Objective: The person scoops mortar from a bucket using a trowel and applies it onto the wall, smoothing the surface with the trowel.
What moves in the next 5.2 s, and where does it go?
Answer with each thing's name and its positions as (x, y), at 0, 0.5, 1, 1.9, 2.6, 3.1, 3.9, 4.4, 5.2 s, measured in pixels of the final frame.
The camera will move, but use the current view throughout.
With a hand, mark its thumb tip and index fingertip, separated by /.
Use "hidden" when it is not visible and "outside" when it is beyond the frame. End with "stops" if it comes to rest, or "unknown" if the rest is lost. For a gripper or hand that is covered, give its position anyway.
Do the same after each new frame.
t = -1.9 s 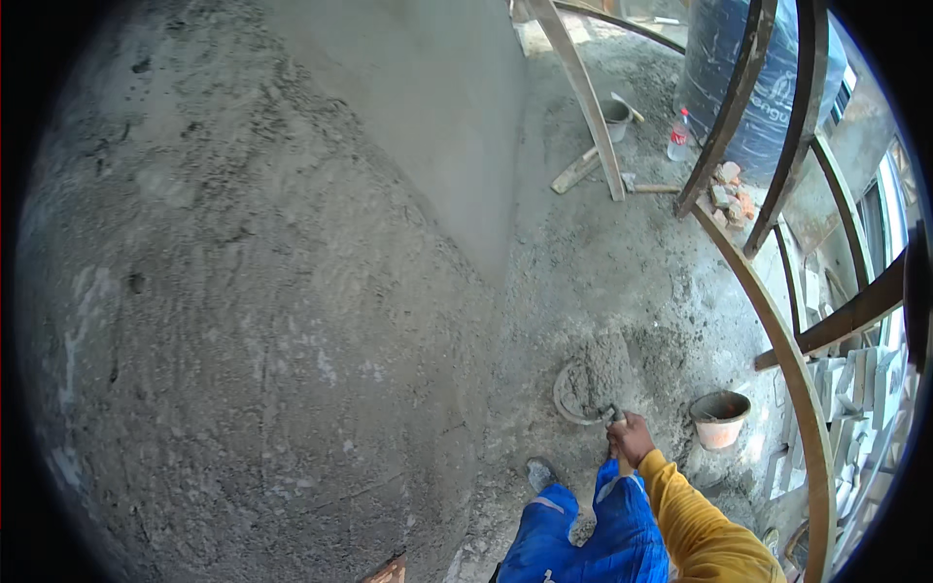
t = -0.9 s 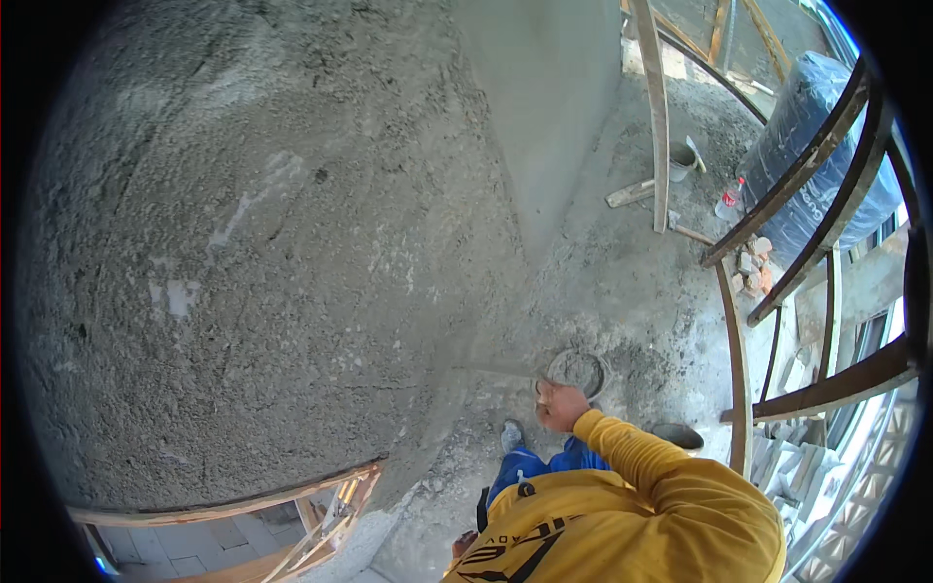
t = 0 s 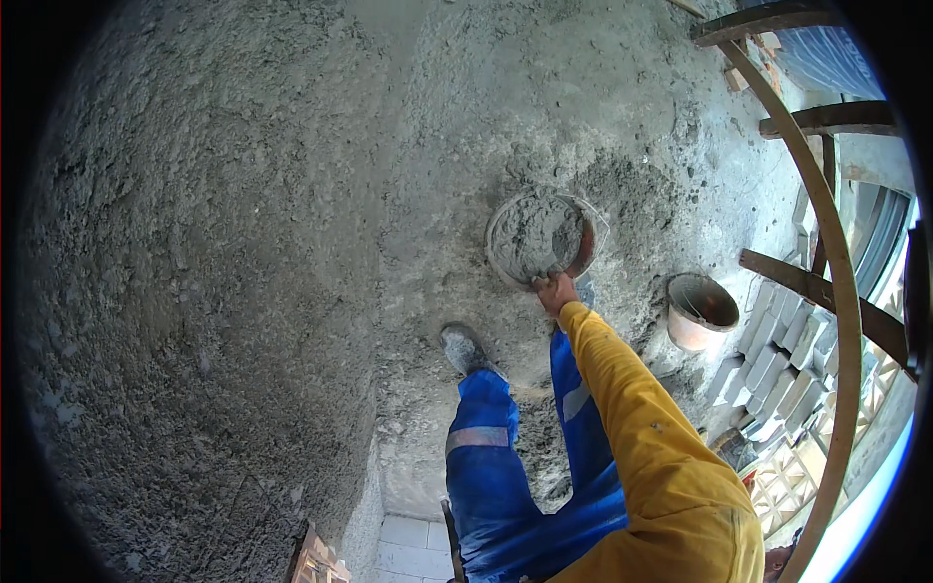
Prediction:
steel trowel with wooden handle: (542, 262) (576, 251) hidden (634, 400) (679, 233) (604, 193) outside outside (449, 545)
mortar bucket with wire handle: (541, 240) (541, 240) (541, 240) (541, 240) (541, 240) (532, 242) outside outside (410, 575)
left hand: outside/(457, 580) (423, 560)/(415, 547) (361, 526)/(345, 508) (419, 475)/(396, 463) (456, 554)/(444, 536) (475, 545)/(462, 536) (482, 578)/(420, 532) (408, 563)/(385, 559) outside/(415, 579)
right hand: (541, 279)/(547, 278) (584, 299)/(593, 299) unknown

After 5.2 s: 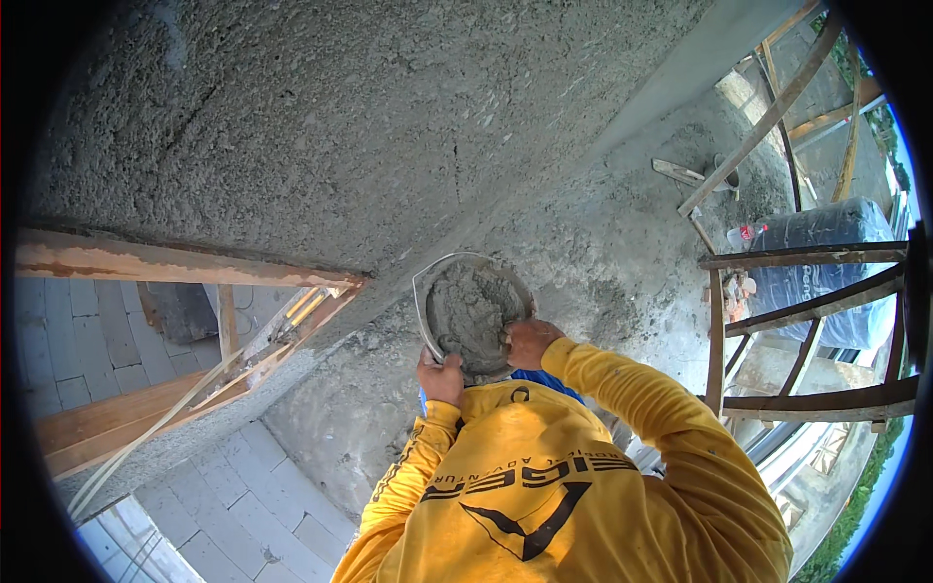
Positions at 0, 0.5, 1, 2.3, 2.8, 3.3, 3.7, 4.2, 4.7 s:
steel trowel with wooden handle: (493, 326) (499, 317) (640, 336) (502, 333) (523, 308) (675, 363) (547, 174) (542, 281) (500, 329)
mortar bucket with wire handle: (477, 313) (470, 314) (462, 307) (487, 317) (477, 301) (443, 309) (423, 323) (480, 307) (480, 310)
left hand: (450, 354)/(447, 341) (437, 351)/(436, 339) (427, 338)/(420, 315) (449, 350)/(448, 340) (436, 338)/(434, 326) (403, 337)/(397, 317) (391, 359)/(388, 347) (434, 341)/(434, 336) (442, 343)/(442, 332)
right hand: (517, 347)/(514, 343) (521, 354)/(529, 345) (628, 382)/(623, 366) (519, 360)/(526, 359) (538, 355)/(543, 348) (647, 380)/(648, 370) (530, 217)/(539, 215) (565, 326)/(566, 316) (525, 358)/(528, 353)

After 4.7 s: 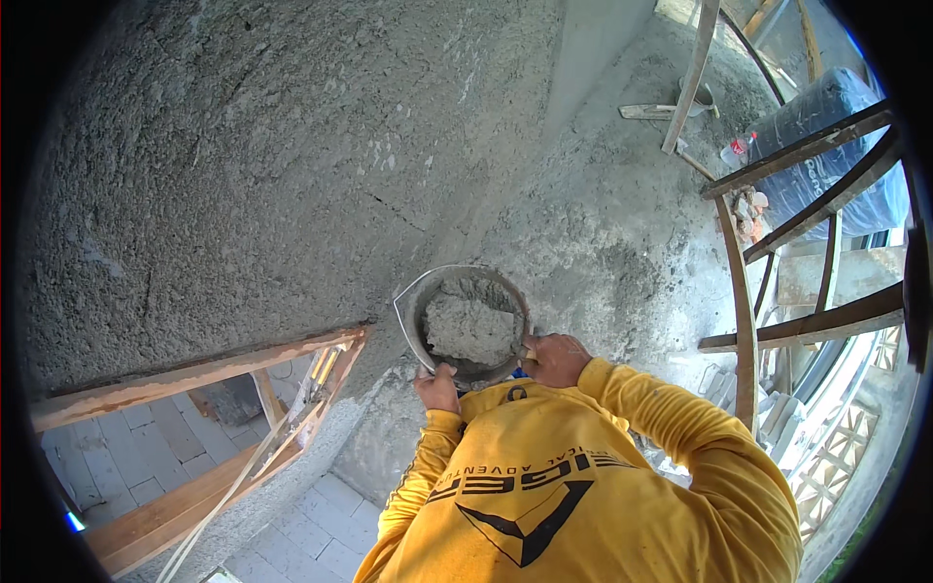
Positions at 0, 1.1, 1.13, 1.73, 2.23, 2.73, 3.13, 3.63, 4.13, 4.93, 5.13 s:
steel trowel with wooden handle: (493, 335) (423, 141) (409, 151) (495, 333) (499, 322) (759, 278) (536, 105) (522, 292) (497, 340) (861, 261) (564, 17)
mortar bucket with wire handle: (469, 324) (439, 331) (438, 326) (476, 331) (468, 323) (461, 309) (459, 329) (466, 323) (473, 331) (459, 316) (460, 326)
left hand: (445, 363)/(443, 353) (419, 363)/(416, 354) (418, 365)/(415, 356) (450, 368)/(447, 360) (443, 363)/(441, 352) (434, 343)/(423, 329) (430, 364)/(425, 355) (442, 365)/(440, 361) (452, 372)/(450, 363) (434, 351)/(428, 343) (434, 360)/(429, 356)
right hand: (523, 357)/(527, 350) (475, 208)/(491, 187) (441, 228)/(455, 204) (519, 353)/(522, 350) (520, 360)/(530, 357) (731, 325)/(727, 306) (525, 202)/(543, 192) (546, 327)/(549, 320) (537, 370)/(534, 361) (813, 195)/(814, 206) (537, 104)/(561, 98)

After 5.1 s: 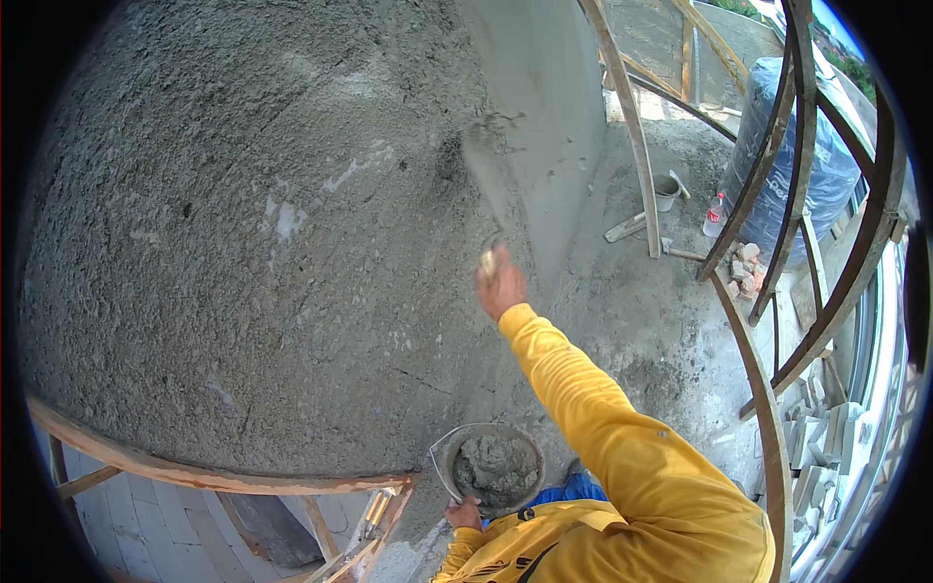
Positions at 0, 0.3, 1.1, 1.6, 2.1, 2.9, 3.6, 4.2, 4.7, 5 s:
steel trowel with wooden handle: (494, 211) (467, 422) (526, 471) (580, 385) (684, 143) (558, 413) (566, 427) (467, 514) (452, 532) (437, 575)
mortar bucket with wire handle: (491, 468) (494, 465) (502, 466) (497, 456) (496, 469) (503, 467) (512, 492) (426, 541) (414, 558) (406, 558)
left hand: (473, 497)/(469, 496) (476, 498)/(476, 498) (488, 504)/(486, 497) (479, 488)/(473, 479) (478, 494)/(473, 493) (475, 500)/(472, 492) (489, 522)/(484, 505) (410, 558)/(394, 527) (396, 574)/(381, 548) (394, 578)/(377, 548)
right hand: (494, 286)/(511, 275) (505, 446)/(506, 433) (547, 489)/(555, 481) (604, 431)/(588, 423) (591, 161)/(625, 157) (549, 440)/(546, 436) (562, 459)/(557, 457) (507, 542)/(505, 531) (475, 566)/(480, 555) outside/(461, 574)

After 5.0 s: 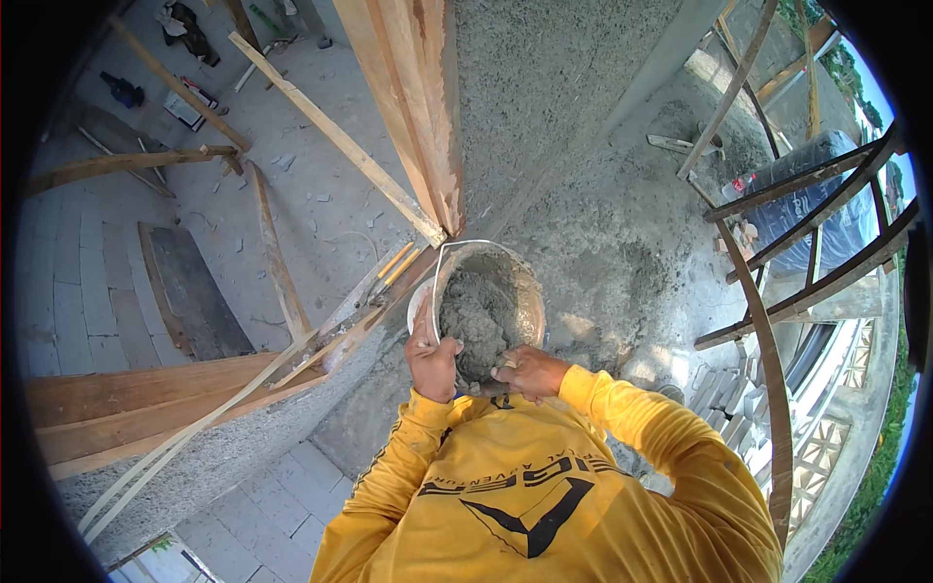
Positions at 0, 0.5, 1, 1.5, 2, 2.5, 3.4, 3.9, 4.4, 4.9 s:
steel trowel with wooden handle: (488, 354) (506, 314) (568, 320) (747, 319) (529, 221) (475, 340) (627, 355) (471, 210) (476, 316) (456, 346)
mortar bucket with wire handle: (478, 313) (475, 311) (449, 317) (416, 323) (433, 315) (474, 316) (420, 321) (370, 355) (412, 342) (436, 331)
left hand: (449, 345)/(432, 297) (437, 337)/(422, 292) (405, 334)/(396, 297) (370, 345)/(364, 334) (389, 347)/(377, 328) (432, 336)/(424, 293) (371, 333)/(371, 302) (330, 373)/(325, 352) (369, 357)/(369, 327) (390, 348)/(387, 306)
right hand: (495, 373)/(509, 360) (517, 368)/(526, 355) (569, 367)/(556, 355) (710, 301)/(721, 306) (533, 273)/(531, 251) (485, 374)/(497, 366) (611, 393)/(607, 373) (445, 247)/(464, 237) (494, 362)/(498, 356) (455, 392)/(468, 389)

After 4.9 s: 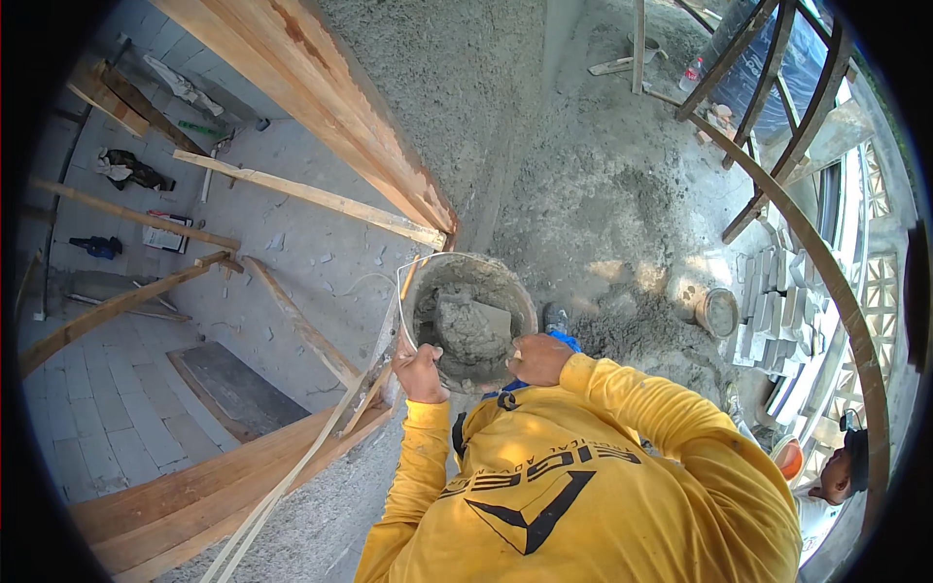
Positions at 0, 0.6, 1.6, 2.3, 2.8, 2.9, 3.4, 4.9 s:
steel trowel with wooden handle: (493, 328) (666, 255) (488, 329) (493, 340) (510, 318) (517, 310) (711, 276) (492, 356)
mortar bucket with wire handle: (468, 321) (435, 344) (470, 330) (475, 327) (488, 318) (488, 317) (440, 363) (491, 316)
left hand: (432, 353)/(414, 317) (397, 369)/(385, 348) (435, 353)/(422, 319) (438, 358)/(420, 316) (452, 340)/(435, 309) (450, 342)/(441, 311) (404, 388)/(396, 375) (466, 347)/(459, 305)
right hand: (509, 369)/(521, 363) (634, 292)/(631, 278) (523, 351)/(520, 339) (518, 377)/(521, 364) (531, 358)/(536, 347) (536, 356)/(532, 353) (680, 299)/(683, 295) (519, 384)/(519, 381)

